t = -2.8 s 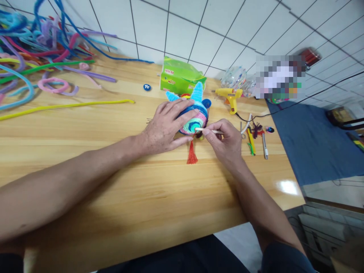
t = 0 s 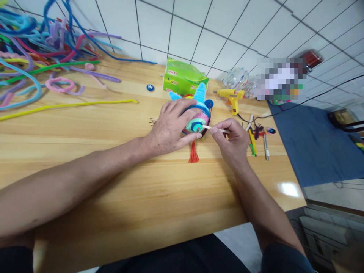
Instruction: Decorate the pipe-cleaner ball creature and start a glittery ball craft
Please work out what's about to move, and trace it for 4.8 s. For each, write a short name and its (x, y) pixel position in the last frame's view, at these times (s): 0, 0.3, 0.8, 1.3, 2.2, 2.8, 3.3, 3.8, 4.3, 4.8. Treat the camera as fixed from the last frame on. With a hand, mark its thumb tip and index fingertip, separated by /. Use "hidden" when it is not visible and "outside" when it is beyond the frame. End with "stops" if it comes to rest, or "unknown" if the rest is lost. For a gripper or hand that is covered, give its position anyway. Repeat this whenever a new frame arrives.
colorful pipe-cleaner ball creature: (196, 115) (195, 116) (197, 118) (194, 116) hidden hidden (352, 31) (347, 37) hidden hidden
thin white stick: (215, 129) (227, 118) (208, 138) stops
left hand: (201, 136)/(203, 114) (198, 135)/(202, 114) (193, 135)/(199, 113) (194, 132)/(184, 107) unknown
right hand: (210, 127)/(213, 132) (227, 119)/(225, 121) (230, 119)/(230, 114) (214, 123)/(204, 118) (332, 102)/(309, 56) unknown

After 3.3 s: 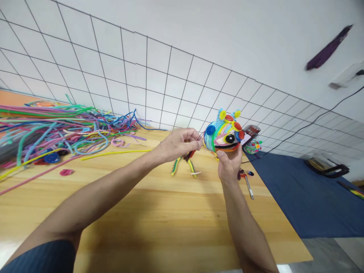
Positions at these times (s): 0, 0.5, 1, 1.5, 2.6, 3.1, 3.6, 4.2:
colorful pipe-cleaner ball creature: (224, 135) (223, 136) (218, 140) (216, 140) (222, 139) (223, 138) (219, 127) (193, 132)
left hand: (203, 146)/(199, 146) (192, 138)/(190, 138) (205, 142)/(205, 140) (202, 148)/(203, 148) (204, 144)/(200, 143) (202, 144)/(195, 143) (209, 149)/(200, 135) (199, 138)/(193, 131)
right hand: (217, 149)/(230, 133) (218, 150)/(229, 133) (225, 151)/(219, 134) (220, 157)/(214, 140) (212, 157)/(234, 134) (212, 152)/(233, 135) (208, 143)/(229, 127) (190, 161)/(197, 150)

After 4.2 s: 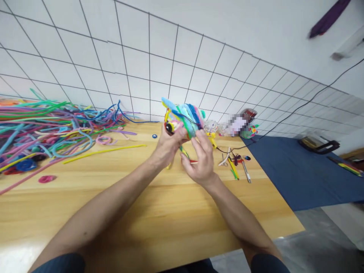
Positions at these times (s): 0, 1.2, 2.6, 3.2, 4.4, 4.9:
colorful pipe-cleaner ball creature: (183, 121) (169, 114) (177, 127) (178, 129) (180, 131) (182, 131)
red tassel: (193, 162) (198, 151) (202, 141) (196, 144) (195, 147) (195, 148)
left hand: (190, 126)/(184, 119) (153, 109)/(167, 111) (163, 120)/(176, 122) (166, 122)/(177, 124) (166, 126)/(176, 126) (171, 128)/(177, 127)
right hand: (183, 153)/(190, 140) (203, 146)/(206, 142) (206, 129)/(202, 128) (201, 132)/(199, 126) (204, 132)/(198, 134) (207, 132)/(201, 135)

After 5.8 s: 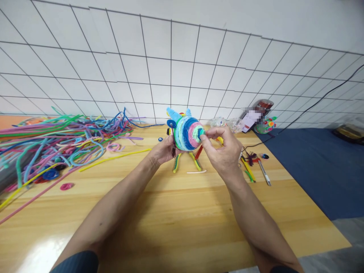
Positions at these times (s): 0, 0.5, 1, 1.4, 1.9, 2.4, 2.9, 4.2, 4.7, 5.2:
colorful pipe-cleaner ball creature: (187, 133) (188, 133) (188, 134) (189, 136) (188, 136) (188, 133) (189, 133) (146, 95) (155, 101) (163, 106)
thin white stick: (197, 172) (197, 172) (197, 172) (197, 172) (197, 172) (197, 172) (197, 172) (330, 136) (204, 148) (201, 141)
red tassel: (198, 152) (197, 153) (198, 153) (201, 157) (200, 156) (200, 153) (200, 152) (173, 120) (173, 126) (173, 131)
left hand: (177, 133)/(181, 129) (177, 133)/(182, 129) (173, 131)/(182, 129) (176, 137)/(181, 134) (174, 133)/(182, 133) (173, 129)/(182, 130) (174, 129)/(182, 129) (151, 111)/(145, 91) unknown
right hand: (203, 135)/(207, 136) (204, 134)/(204, 138) (209, 135)/(206, 139) (206, 142)/(208, 143) (206, 137)/(211, 135) (212, 137)/(214, 130) (215, 133)/(219, 130) (314, 134)/(307, 139) (210, 146)/(214, 144) (207, 141)/(206, 141)

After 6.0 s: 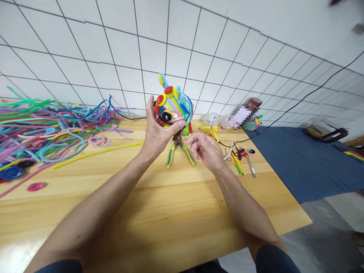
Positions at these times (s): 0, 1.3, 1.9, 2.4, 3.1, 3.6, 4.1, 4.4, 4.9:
colorful pipe-cleaner ball creature: (173, 108) (173, 114) (185, 116) (204, 111) (198, 113) (197, 111) (205, 108) (196, 115) (195, 122)
red tassel: hidden hidden hidden (188, 135) (179, 133) (175, 133) (190, 130) hidden hidden
left hand: (184, 127)/(155, 94) (187, 127)/(152, 98) (195, 134)/(166, 107) (175, 118)/(176, 110) (178, 132)/(178, 126) (184, 139)/(182, 138) (184, 146)/(177, 144) (196, 140)/(191, 140) (159, 190)/(144, 194)
right hand: (200, 133)/(190, 145) (211, 112)/(216, 113) (199, 108)/(202, 113) (215, 95)/(218, 102) (207, 97)/(212, 105) (208, 91)/(210, 102) (217, 91)/(220, 99) (206, 98)/(209, 105) (205, 109)/(206, 114)

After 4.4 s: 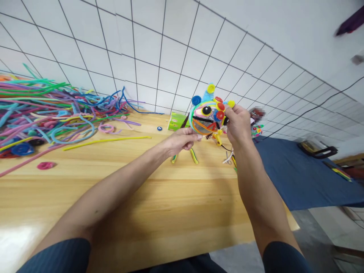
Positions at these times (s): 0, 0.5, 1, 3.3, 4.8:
colorful pipe-cleaner ball creature: (208, 116) (205, 123) (197, 130) hidden (209, 98)
left hand: (206, 139)/(201, 138) (167, 182)/(153, 184) (190, 117)/(186, 120) unknown
right hand: (222, 102)/(221, 109) (217, 111)/(216, 117) (208, 117)/(207, 124) (198, 130)/(201, 136) (219, 126)/(219, 126)

